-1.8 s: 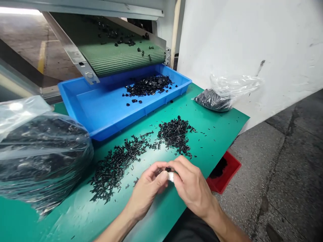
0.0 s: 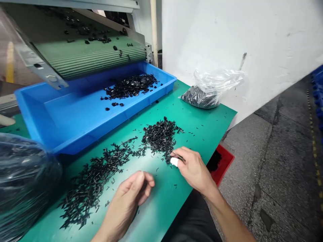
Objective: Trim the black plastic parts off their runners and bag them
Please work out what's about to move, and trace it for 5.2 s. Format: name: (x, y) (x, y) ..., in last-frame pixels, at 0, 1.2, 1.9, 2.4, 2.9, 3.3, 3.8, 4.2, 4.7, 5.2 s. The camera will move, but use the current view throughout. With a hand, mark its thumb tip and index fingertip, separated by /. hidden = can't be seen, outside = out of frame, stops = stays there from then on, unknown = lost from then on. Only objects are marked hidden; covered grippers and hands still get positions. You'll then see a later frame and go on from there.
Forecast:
thin white-handled trimming knife: (182, 159) (183, 188) (190, 171) (177, 182) (180, 181) (174, 178) (190, 162) (170, 172) (170, 175) (178, 179)
left hand: (146, 172)/(154, 180) (154, 177)/(152, 173) (146, 167)/(148, 162) (150, 170)/(153, 167) (151, 174)/(152, 170) (154, 174)/(153, 172) (141, 165)/(147, 165) (152, 169)/(157, 167) (150, 170)/(153, 165) (150, 169)/(152, 163)
right hand: (181, 160)/(170, 158) (166, 181)/(156, 175) (178, 161)/(169, 156) (166, 179)/(152, 167) (164, 177)/(155, 172) (166, 177)/(161, 185) (177, 154)/(170, 150) (165, 170)/(156, 168) (165, 172)/(151, 170) (169, 176)/(152, 165)

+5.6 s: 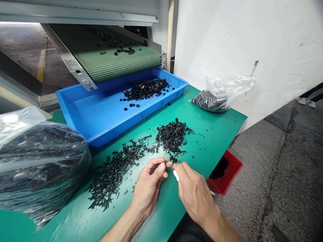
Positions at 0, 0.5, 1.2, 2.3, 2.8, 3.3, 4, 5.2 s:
thin white-handled trimming knife: (192, 180) (189, 179) (187, 169) (206, 174) (200, 173) (201, 162) (202, 161) (194, 179)
left hand: (166, 163)/(166, 160) (165, 164)/(165, 163) (165, 163)/(165, 161) (119, 177)/(115, 197) unknown
right hand: (181, 173)/(173, 176) (174, 171)/(167, 171) (182, 167)/(177, 172) (186, 157)/(182, 158) (181, 160)/(176, 160) (196, 155)/(186, 146) (195, 153)/(187, 147) (185, 179)/(173, 179)

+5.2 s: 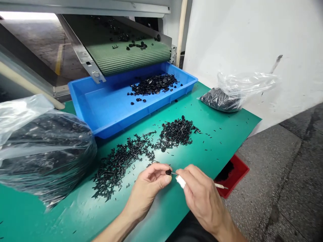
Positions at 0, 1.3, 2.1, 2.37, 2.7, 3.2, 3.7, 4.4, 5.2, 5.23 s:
thin white-handled trimming knife: (198, 180) (195, 186) (191, 181) (200, 150) (195, 151) (197, 164) (202, 168) (194, 168) (176, 162) (176, 162)
small black plastic part: hidden hidden hidden hidden (183, 146) (180, 155) (176, 156) (174, 158) hidden hidden
left hand: (171, 176)/(169, 169) (172, 179)/(169, 174) (171, 174)/(172, 169) (173, 160)/(175, 166) (177, 148)/(180, 149) (177, 151)/(180, 155) (176, 155)/(177, 155) (175, 159)/(175, 160) (157, 153)/(162, 153) (157, 154)/(161, 153)
right hand: (188, 180)/(175, 178) (189, 183)/(173, 176) (182, 177)/(174, 184) (196, 148)/(188, 144) (190, 148)/(183, 145) (188, 159)/(177, 155) (193, 164)/(181, 157) (188, 164)/(184, 172) (166, 157)/(154, 153) (167, 158)/(153, 153)

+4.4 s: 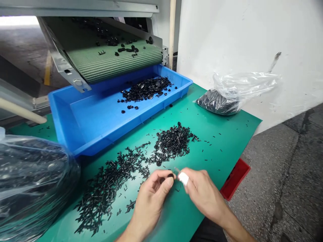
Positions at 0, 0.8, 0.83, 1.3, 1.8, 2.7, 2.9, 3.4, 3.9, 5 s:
thin white-handled trimming knife: (194, 184) (173, 183) (174, 184) (185, 190) (187, 195) (182, 187) (178, 184) (184, 180) (187, 171) (183, 184)
small black plastic part: hidden (152, 173) (151, 174) (153, 175) (159, 176) (153, 172) (155, 171) hidden hidden hidden
left hand: (173, 179)/(172, 177) (151, 173)/(157, 170) (151, 173)/(157, 170) (154, 176)/(154, 171) (159, 178)/(158, 175) (155, 172)/(152, 170) (157, 173)/(154, 171) (142, 167)/(146, 168) (136, 167)/(139, 168) (152, 172)/(154, 166)
right hand: (187, 179)/(184, 190) (161, 177)/(148, 173) (163, 179)/(147, 174) (172, 187)/(161, 182) (171, 187)/(162, 177) (166, 181)/(158, 171) (169, 179)/(164, 189) (172, 170)/(166, 175) (171, 164)/(164, 165) (170, 179)/(157, 171)

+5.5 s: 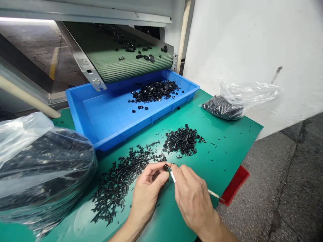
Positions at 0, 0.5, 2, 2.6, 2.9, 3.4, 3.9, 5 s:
thin white-handled trimming knife: (196, 184) (189, 180) (193, 160) (187, 174) (194, 181) (189, 182) (193, 166) (192, 171)
right hand: (178, 176)/(169, 169) (176, 173)/(166, 171) (178, 153)/(172, 152) (178, 170)/(163, 164) (184, 173)/(174, 173) (176, 172)/(167, 170) (183, 161)/(180, 169) (181, 166)/(171, 165)

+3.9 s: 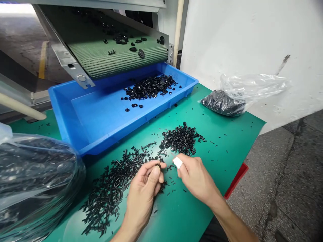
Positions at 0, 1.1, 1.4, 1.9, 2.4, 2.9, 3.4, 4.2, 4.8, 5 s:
thin white-handled trimming knife: (192, 169) (190, 175) (193, 186) (190, 188) (188, 185) (186, 189) (184, 176) (181, 161) (187, 173) (195, 180)
left hand: (159, 168)/(161, 163) (164, 169)/(167, 166) (163, 168)/(163, 161) (163, 170)/(163, 164) (161, 168)/(160, 164) (161, 170)/(159, 165) (162, 170)/(161, 165) (152, 164)/(159, 169) (164, 170)/(166, 166) (161, 168)/(165, 167)
right hand: (182, 164)/(178, 172) (178, 170)/(168, 169) (183, 179)/(171, 169) (174, 177)/(166, 174) (168, 173)/(161, 170) (168, 176)/(161, 170) (176, 170)/(172, 179) (176, 161)/(167, 161) (177, 170)/(164, 170) (184, 174)/(169, 164)

